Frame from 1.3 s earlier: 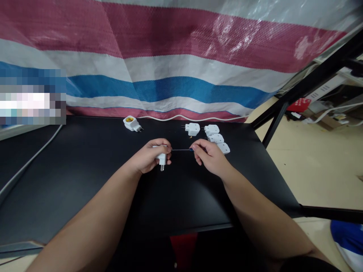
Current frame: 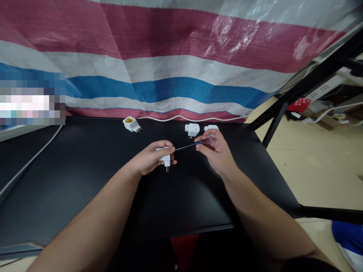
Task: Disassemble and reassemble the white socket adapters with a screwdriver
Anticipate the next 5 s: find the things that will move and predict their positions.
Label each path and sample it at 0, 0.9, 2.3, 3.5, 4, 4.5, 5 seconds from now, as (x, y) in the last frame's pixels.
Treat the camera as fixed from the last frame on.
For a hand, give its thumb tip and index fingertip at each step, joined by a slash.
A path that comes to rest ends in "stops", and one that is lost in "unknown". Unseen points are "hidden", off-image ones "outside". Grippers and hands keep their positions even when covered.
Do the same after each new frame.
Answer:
white socket adapter body: (166, 158) (168, 144) (175, 157) (181, 166) stops
white socket adapter cover: (168, 158) (169, 142) (175, 156) (182, 163) stops
small screwdriver with blue-purple handle: (194, 144) (185, 168) (199, 146) (201, 154) (206, 152) (204, 153) (202, 154)
left hand: (177, 148)/(172, 151) (173, 145)/(170, 139) (178, 164)/(187, 154) (191, 175)/(190, 167) (193, 180)/(190, 170) (191, 178)/(184, 168) (189, 178)/(183, 168)
right hand: (196, 145)/(204, 137) (181, 163)/(186, 151) (197, 147)/(209, 139) (219, 131)/(218, 136) (220, 131)/(212, 134) (219, 136)/(213, 141) (218, 131)/(212, 141)

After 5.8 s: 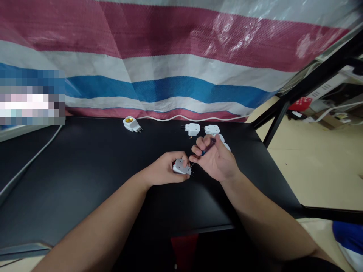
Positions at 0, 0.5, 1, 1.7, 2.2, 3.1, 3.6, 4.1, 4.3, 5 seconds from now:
white socket adapter body: (181, 168) (178, 163) (166, 146) (167, 147) (174, 151) (179, 154) (179, 155) (179, 155) (179, 155) (179, 152)
white socket adapter cover: (182, 166) (179, 160) (166, 145) (167, 146) (174, 149) (181, 151) (181, 150) (183, 148) (182, 148) (183, 144)
small screwdriver with blue-purple handle: (203, 153) (202, 152) (190, 159) (177, 162) stops
small red switch button: hidden hidden hidden hidden hidden (173, 149) (174, 146) (176, 143) (175, 144) (175, 141)
left hand: (189, 178)/(184, 170) (187, 171)/(184, 165) (175, 148)/(171, 145) (178, 153)/(169, 141) (180, 161)/(171, 144) (180, 156)/(178, 143) (181, 157)/(180, 144) (180, 157)/(180, 142) stops
right hand: (215, 130)/(210, 147) (216, 131)/(212, 143) (199, 139)/(194, 149) (182, 163)/(181, 157) (184, 157)/(183, 155) (183, 159)/(182, 149) (184, 159)/(182, 151) (186, 155)/(183, 148) (186, 155)/(183, 148) (189, 149)/(192, 147)

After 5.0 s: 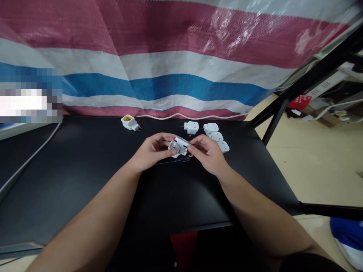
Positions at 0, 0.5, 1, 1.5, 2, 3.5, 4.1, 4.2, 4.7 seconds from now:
white socket adapter body: (178, 150) (177, 153) (177, 153) (178, 155) (177, 150) (184, 150) stops
small red switch button: (174, 139) (173, 141) (171, 144) (170, 146) (167, 148) (172, 151) hidden hidden hidden
left hand: (177, 154)/(177, 138) (177, 154)/(178, 137) (177, 153)/(172, 143) (177, 153)/(171, 148) (176, 153)/(166, 147) (181, 157)/(178, 149) (179, 149)/(177, 143) stops
right hand: (187, 148)/(191, 146) (187, 147)/(191, 148) (185, 149)/(190, 150) (185, 151)/(189, 152) (190, 144)/(194, 145) (180, 160)/(184, 146) (183, 156)/(186, 144) stops

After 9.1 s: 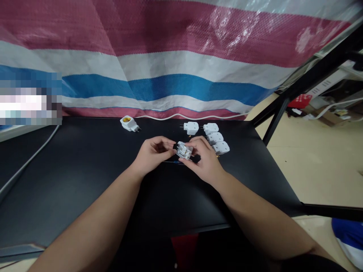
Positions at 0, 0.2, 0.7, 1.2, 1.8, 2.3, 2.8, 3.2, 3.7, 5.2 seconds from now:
white socket adapter body: (184, 150) (184, 150) (184, 151) (182, 151) (178, 148) (177, 150) (176, 150) (176, 150) (176, 150) (178, 148)
left hand: (177, 153)/(175, 145) (177, 153)/(175, 145) (178, 153)/(176, 146) (176, 148)/(176, 141) (174, 148)/(174, 141) (179, 152)/(179, 145) (179, 152)/(177, 145) (179, 152)/(177, 145) (179, 152)/(176, 145) (176, 152)/(178, 138)

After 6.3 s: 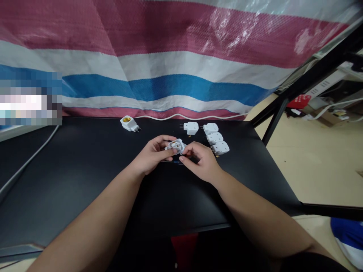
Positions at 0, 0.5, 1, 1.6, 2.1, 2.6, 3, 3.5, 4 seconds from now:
left hand: (178, 150)/(177, 140) (180, 154)/(180, 142) (179, 153)/(178, 141) (183, 159)/(181, 145) (179, 151)/(179, 141) (181, 157)/(180, 138) (181, 158)/(181, 138) (178, 151)/(178, 139) (176, 148)/(174, 139)
right hand: (181, 158)/(184, 157) (183, 154)/(186, 153) (186, 152)/(185, 149) (184, 151)/(184, 151) (188, 148)/(186, 150) (187, 149)/(185, 147) (187, 148)/(185, 148) (188, 149)/(189, 150) (189, 153)/(187, 155)

